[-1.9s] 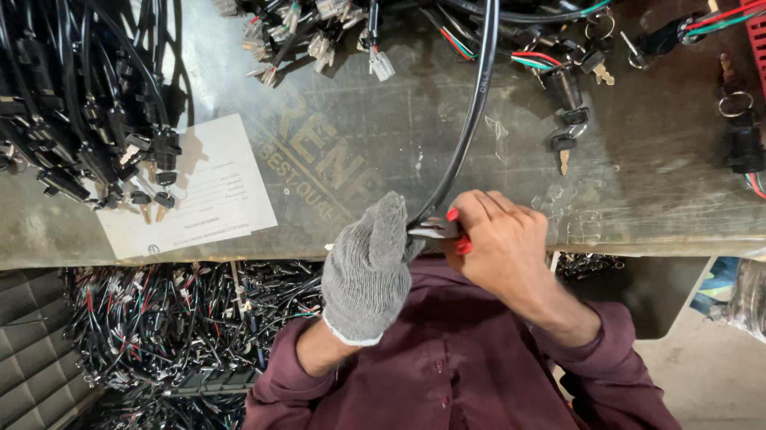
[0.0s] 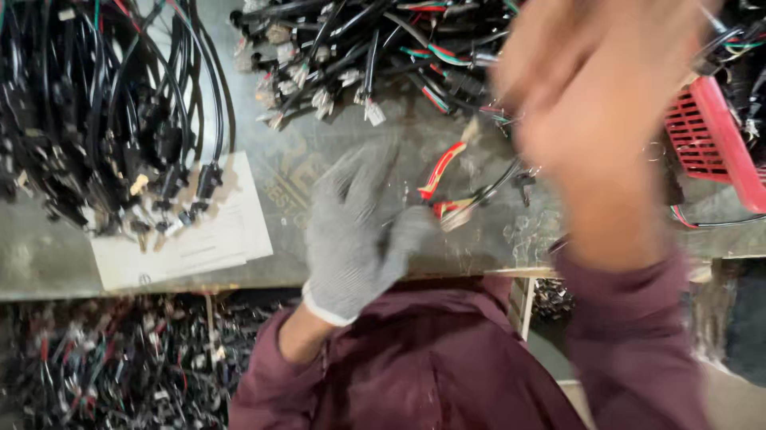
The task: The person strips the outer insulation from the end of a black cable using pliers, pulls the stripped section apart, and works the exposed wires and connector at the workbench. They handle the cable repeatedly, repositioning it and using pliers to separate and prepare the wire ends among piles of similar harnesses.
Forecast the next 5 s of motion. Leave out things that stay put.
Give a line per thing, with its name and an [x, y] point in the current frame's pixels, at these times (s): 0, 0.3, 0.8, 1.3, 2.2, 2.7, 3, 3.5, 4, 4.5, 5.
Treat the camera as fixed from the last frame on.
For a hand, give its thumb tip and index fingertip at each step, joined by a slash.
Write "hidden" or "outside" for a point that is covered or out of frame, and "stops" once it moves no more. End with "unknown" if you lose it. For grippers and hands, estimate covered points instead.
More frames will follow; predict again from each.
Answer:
red and yellow pliers: [438, 198] [438, 198] [438, 198] [438, 198] [438, 198] [438, 198] [438, 198] [438, 198] [431, 201] [426, 229] [421, 235]
black ignition switch cable: hidden [498, 163] [367, 253] [498, 316] [270, 252] [319, 155] [324, 187] [347, 203] [315, 135] [443, 159] [435, 168]
left hand: [419, 215]/[385, 154] [401, 209]/[417, 196] [307, 237]/[327, 237] [493, 330]/[506, 304] [393, 261]/[363, 223] [398, 251]/[387, 218] [412, 265]/[416, 222] [401, 263]/[406, 249] [347, 227]/[359, 220] [378, 267]/[393, 246] [390, 288]/[372, 217]
right hand: outside [489, 179]/[467, 214] [375, 285]/[400, 279] [686, 212]/[575, 307] [413, 252]/[407, 222] [415, 249]/[405, 232] [416, 256]/[393, 235] [407, 278]/[389, 243] [433, 224]/[434, 182] [416, 230]/[409, 213] [409, 245]/[418, 223]

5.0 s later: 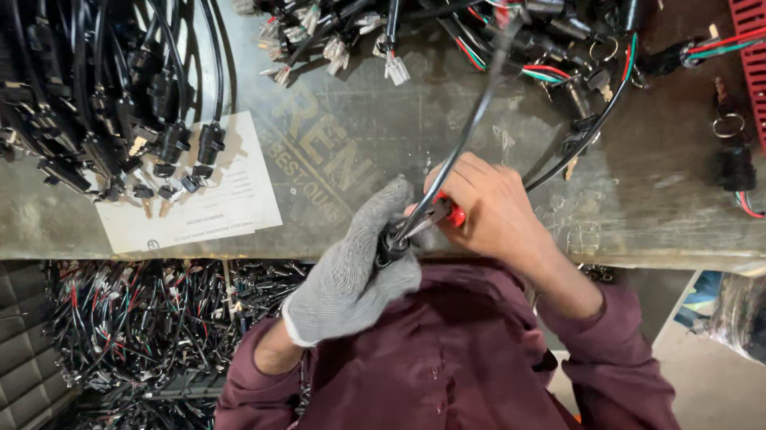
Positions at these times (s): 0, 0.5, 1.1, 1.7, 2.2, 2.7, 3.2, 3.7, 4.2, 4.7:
red and yellow pliers: [445, 211] [449, 228] [438, 223] [424, 180] [424, 173] stops
black ignition switch cable: [467, 134] [478, 113] [470, 115] [177, 78] hidden hidden hidden hidden hidden hidden
black ignition switch cable: [583, 141] [583, 141] [583, 141] [583, 141] [718, 119] [460, 187] [336, 219] [541, 350] [346, 141] [305, 242]
left hand: [408, 268]/[391, 188] [412, 248]/[389, 199] [422, 273]/[418, 198] [203, 154]/[147, 92] [467, 211]/[484, 154] [450, 242]/[439, 192] [397, 263]/[402, 246] [517, 360]/[529, 342] [375, 201]/[384, 177] [404, 236]/[383, 212]
right hand: [430, 217]/[441, 194] [429, 232]/[455, 213] [421, 215]/[432, 203] [466, 190]/[469, 145] outside/[762, 105] [454, 240]/[437, 222] [423, 256]/[427, 232] [764, 358]/[652, 310] [404, 220]/[402, 179] [436, 226]/[423, 196]

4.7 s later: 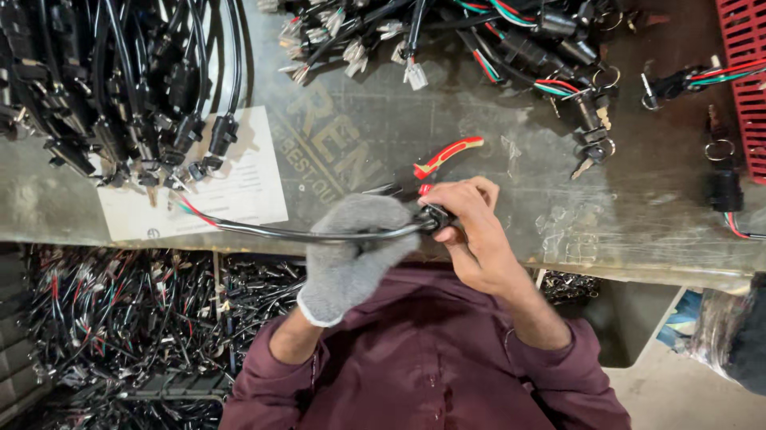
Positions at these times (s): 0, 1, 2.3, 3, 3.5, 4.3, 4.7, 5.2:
red and yellow pliers: [431, 176] [431, 176] [431, 176] [464, 217] [447, 217] [441, 241] [454, 240] [469, 166]
black ignition switch cable: [317, 236] [316, 200] [341, 112] [456, 121] [463, 133] [501, 136] [499, 186] [169, 69]
left hand: [411, 237]/[393, 212] [420, 226]/[385, 178] [416, 226]/[426, 189] [403, 253]/[410, 220] [412, 271]/[396, 195] [396, 241]/[400, 195] [421, 291]/[430, 217] [226, 166]/[162, 104]
right hand: [440, 230]/[431, 200] [444, 226]/[436, 193] [430, 208]/[436, 183] [434, 221]/[436, 205] [433, 226]/[435, 195] [421, 247]/[441, 224] [407, 243]/[431, 216] [500, 82]/[525, 24]

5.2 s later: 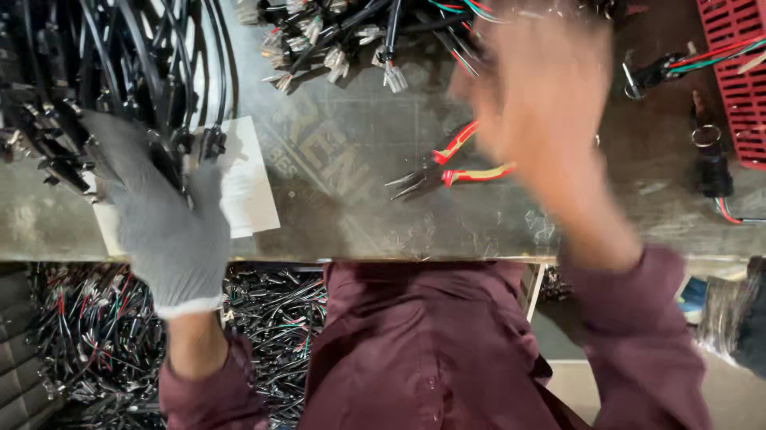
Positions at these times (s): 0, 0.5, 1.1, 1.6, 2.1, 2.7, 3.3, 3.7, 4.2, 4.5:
black ignition switch cable: hidden [642, 70] [386, 240] [332, 237] [529, 307] [312, 221] [299, 223] [320, 161] [326, 205] [315, 251]
left hand: [211, 175]/[145, 118] [423, 226]/[409, 159] [412, 252]/[400, 213] [362, 253]/[391, 247] [475, 328]/[493, 307] [389, 213]/[379, 200] [414, 238]/[403, 215] [421, 240]/[413, 202] [435, 255]/[444, 207] [417, 297]/[430, 260]
right hand: [481, 79]/[500, 19] [608, 33]/outside [372, 279]/[363, 284] [400, 265]/[422, 229] [738, 323]/[683, 313] [414, 227]/[427, 190] [437, 225]/[426, 202] [439, 223]/[423, 203] [424, 238]/[420, 245] [428, 280]/[392, 253]

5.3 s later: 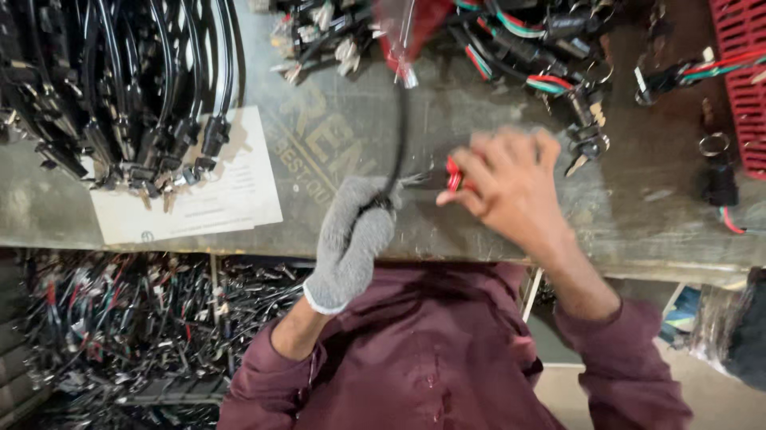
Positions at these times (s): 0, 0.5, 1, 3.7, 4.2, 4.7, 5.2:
red and yellow pliers: [455, 176] [443, 216] [438, 221] [460, 165] stops
black ignition switch cable: [402, 113] [506, 145] [465, 126] hidden hidden hidden hidden
black ignition switch cable: hidden hidden hidden [389, 219] [367, 213] [507, 289] [330, 183]
left hand: [381, 215]/[387, 188] [406, 260]/[401, 211] [419, 262]/[389, 203] [373, 221]/[386, 205] [384, 239]/[407, 210] [467, 307]/[474, 284] [393, 195]/[390, 169]
right hand: [444, 201]/[465, 158] [414, 218]/[434, 194] [429, 226]/[435, 204] [395, 237]/[383, 245] [408, 258]/[425, 235] outside/[674, 309] [419, 215]/[440, 177]

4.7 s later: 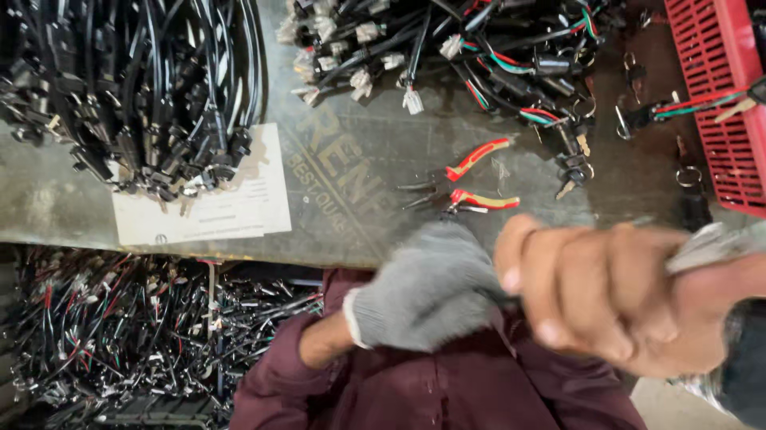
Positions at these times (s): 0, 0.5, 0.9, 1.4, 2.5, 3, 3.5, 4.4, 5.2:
red and yellow pliers: [462, 184] [462, 184] [462, 184] [462, 184] [462, 184] [462, 184] [462, 184] [515, 203] [442, 239]
black ignition switch cable: [509, 299] [341, 199] [324, 232] [322, 230] [321, 222] [317, 269] [295, 304] [461, 140] [484, 140]
left hand: [469, 319]/[476, 296] [401, 211]/[398, 187] [415, 239]/[385, 172] [421, 240]/[401, 177] [420, 237]/[410, 190] [427, 252]/[427, 217] [406, 287]/[410, 268] [402, 241]/[421, 224] [410, 263]/[415, 209]
right hand: [746, 262]/[661, 313] [422, 233]/[444, 197] [436, 236]/[432, 210] [443, 241]/[437, 206] [428, 244]/[432, 212] [430, 243]/[417, 237] [404, 291]/[395, 298] [489, 213]/[489, 200] [421, 236]/[445, 226]

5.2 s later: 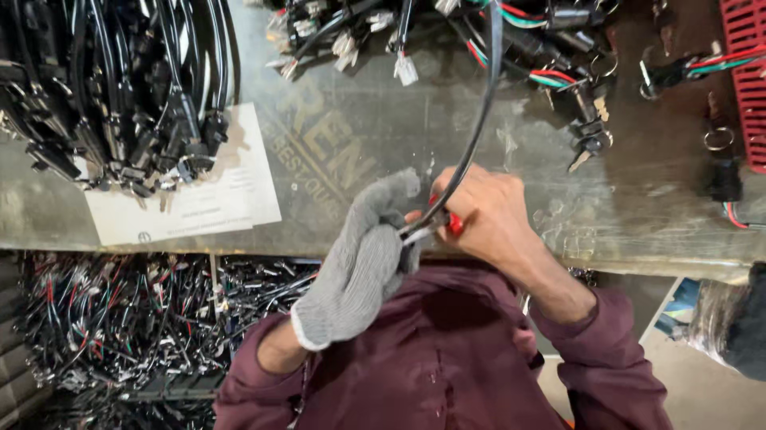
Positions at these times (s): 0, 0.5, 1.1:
black ignition switch cable: [485, 107] [530, 129] [559, 158]
left hand: [406, 253]/[409, 191] [416, 255]/[391, 194] [398, 239]/[393, 175]
right hand: [418, 216]/[444, 204] [422, 223]/[439, 208] [422, 242]/[445, 217]

